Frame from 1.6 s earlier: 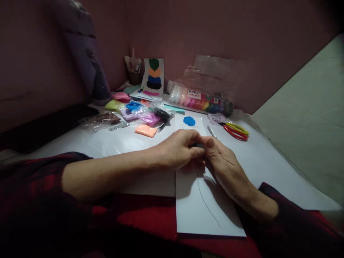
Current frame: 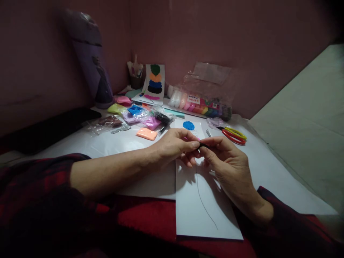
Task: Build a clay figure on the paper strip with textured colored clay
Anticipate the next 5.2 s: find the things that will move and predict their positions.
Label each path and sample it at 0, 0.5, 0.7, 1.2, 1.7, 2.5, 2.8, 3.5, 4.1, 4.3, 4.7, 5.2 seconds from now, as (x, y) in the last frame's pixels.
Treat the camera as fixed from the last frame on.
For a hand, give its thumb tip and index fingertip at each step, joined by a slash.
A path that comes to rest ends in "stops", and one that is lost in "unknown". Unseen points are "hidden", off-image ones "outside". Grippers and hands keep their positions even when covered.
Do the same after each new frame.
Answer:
small piece of black clay: (203, 145) (200, 146) (201, 141) (203, 143) (204, 146) (203, 136) (203, 142) (199, 148) (201, 139) (200, 140) (199, 142) (199, 143)
left hand: (200, 142)/(200, 145) (198, 147)/(199, 142) (195, 141)/(194, 135) (201, 140)/(200, 137) (209, 141)/(200, 147) (194, 134)/(194, 132) (202, 140)/(202, 137) (202, 144)/(202, 146) (196, 133)/(195, 134) (199, 139)/(200, 137) (203, 146)/(199, 138) (200, 146)/(202, 143)
right hand: (200, 146)/(201, 142) (201, 145)/(204, 146) (208, 140)/(210, 142) (210, 138)/(205, 141) (199, 146)/(202, 144) (211, 138)/(213, 137) (203, 144)/(205, 138) (201, 146)/(204, 147) (211, 137)/(215, 139) (208, 139)/(208, 141) (202, 144)/(203, 142) (201, 143)/(204, 144)

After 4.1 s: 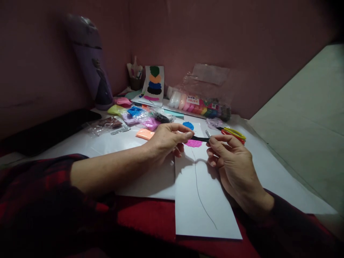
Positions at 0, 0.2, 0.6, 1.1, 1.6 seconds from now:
left hand: (195, 133)/(194, 134) (198, 139)/(199, 137) (202, 146)/(198, 138) (200, 146)/(201, 143) (200, 145)/(199, 143)
right hand: (210, 137)/(214, 139) (207, 139)/(207, 141) (201, 143)/(202, 142) (200, 143)/(203, 144) (200, 143)/(204, 146)

